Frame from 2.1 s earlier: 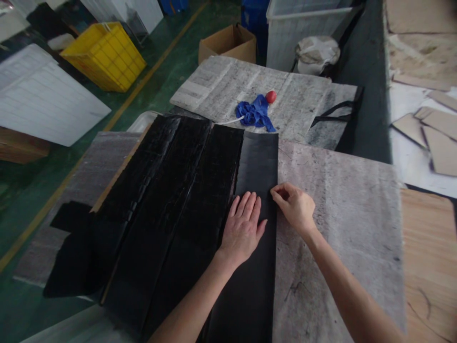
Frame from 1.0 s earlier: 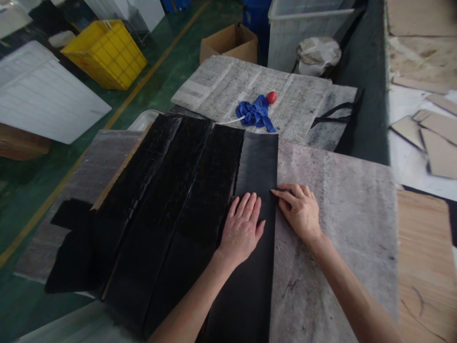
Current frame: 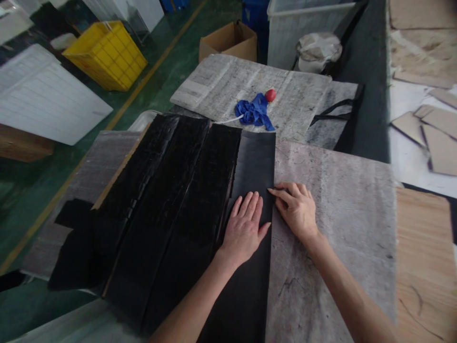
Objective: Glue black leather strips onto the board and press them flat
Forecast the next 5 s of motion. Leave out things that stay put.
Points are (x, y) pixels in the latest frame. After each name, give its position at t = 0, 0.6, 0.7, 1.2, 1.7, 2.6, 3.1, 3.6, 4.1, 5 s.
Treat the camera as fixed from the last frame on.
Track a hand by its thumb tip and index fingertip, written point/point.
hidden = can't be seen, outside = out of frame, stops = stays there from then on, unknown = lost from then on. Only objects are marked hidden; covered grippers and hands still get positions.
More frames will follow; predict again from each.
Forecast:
matte black leather strip: (247, 226) (247, 227) (248, 227) (248, 227) (247, 228) (251, 217) (251, 210) (252, 203) (249, 227) (248, 226)
right hand: (278, 195)/(269, 190) (277, 195)/(269, 190) (278, 195)/(269, 190) (278, 195)/(269, 190) (277, 201)/(267, 197) (273, 198)/(272, 203) unknown

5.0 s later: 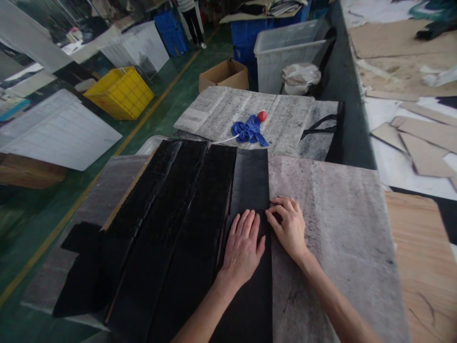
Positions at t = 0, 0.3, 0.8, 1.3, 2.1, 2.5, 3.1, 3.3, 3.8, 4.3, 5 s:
left hand: (262, 235)/(259, 214) (261, 236)/(259, 216) (260, 237)/(257, 216) (253, 238)/(251, 219) (249, 237)/(245, 217) (248, 237)/(247, 219) (265, 247)/(261, 223) (262, 246)/(261, 223) (258, 243)/(259, 224) (258, 243)/(259, 223) (259, 251)/(260, 228)
right hand: (267, 210)/(268, 213) (269, 210)/(269, 213) (268, 209)/(269, 212) (268, 217)/(270, 214) (265, 222)/(271, 223) (265, 222)/(271, 224) (272, 226)/(272, 214) (269, 227)/(269, 214) (272, 228)/(271, 215) (274, 242)/(273, 228) (271, 237)/(266, 221)

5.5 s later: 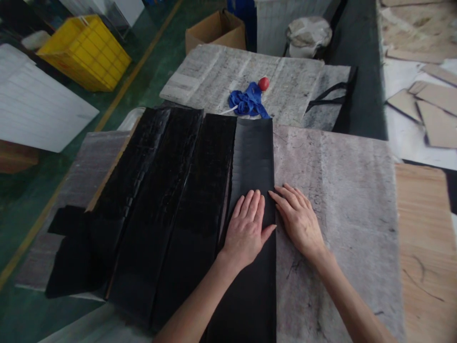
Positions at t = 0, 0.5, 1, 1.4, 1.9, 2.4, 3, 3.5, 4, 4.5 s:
right hand: (278, 206)/(268, 191) (280, 206)/(269, 191) (279, 206)/(270, 189) (279, 206)/(270, 190) (278, 195)/(269, 183) stops

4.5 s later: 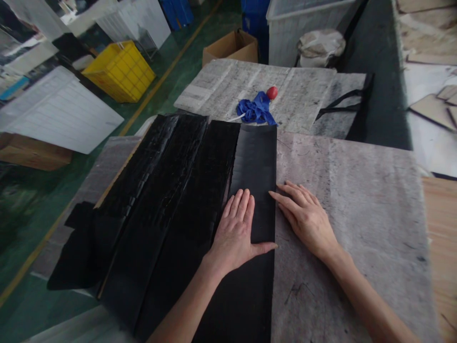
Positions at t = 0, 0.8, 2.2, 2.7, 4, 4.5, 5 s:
left hand: (278, 248)/(253, 196) (272, 244)/(259, 214) (271, 251)/(259, 221) (271, 250)/(258, 220) (271, 254)/(257, 219) (270, 255)/(257, 220) (265, 251)/(257, 226)
right hand: (283, 206)/(271, 193) (284, 207)/(268, 202) (290, 208)/(274, 202) (282, 218)/(267, 209) (282, 218)/(267, 208) (283, 219)/(267, 208) (280, 222)/(263, 214)

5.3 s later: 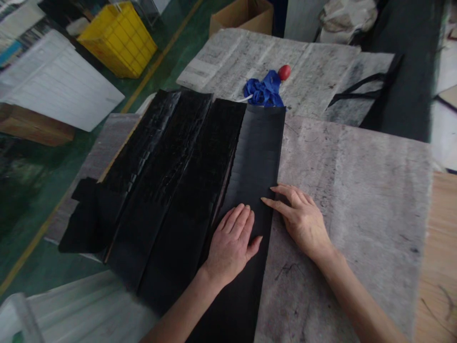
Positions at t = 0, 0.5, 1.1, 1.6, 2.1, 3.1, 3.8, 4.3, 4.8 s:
left hand: (259, 234)/(254, 213) (257, 235)/(254, 215) (254, 237)/(253, 216) (252, 242)/(252, 221) (251, 245)/(252, 224) (250, 245)/(252, 222) (250, 245)/(252, 223) (245, 247)/(253, 230) (242, 255)/(251, 236)
right hand: (278, 206)/(263, 199) (278, 206)/(263, 199) (277, 209)/(261, 206) (277, 209)/(261, 206) (276, 209)/(261, 206) (277, 217)/(263, 214) (271, 221)/(260, 222) (274, 219)/(260, 222) (274, 217)/(260, 222)

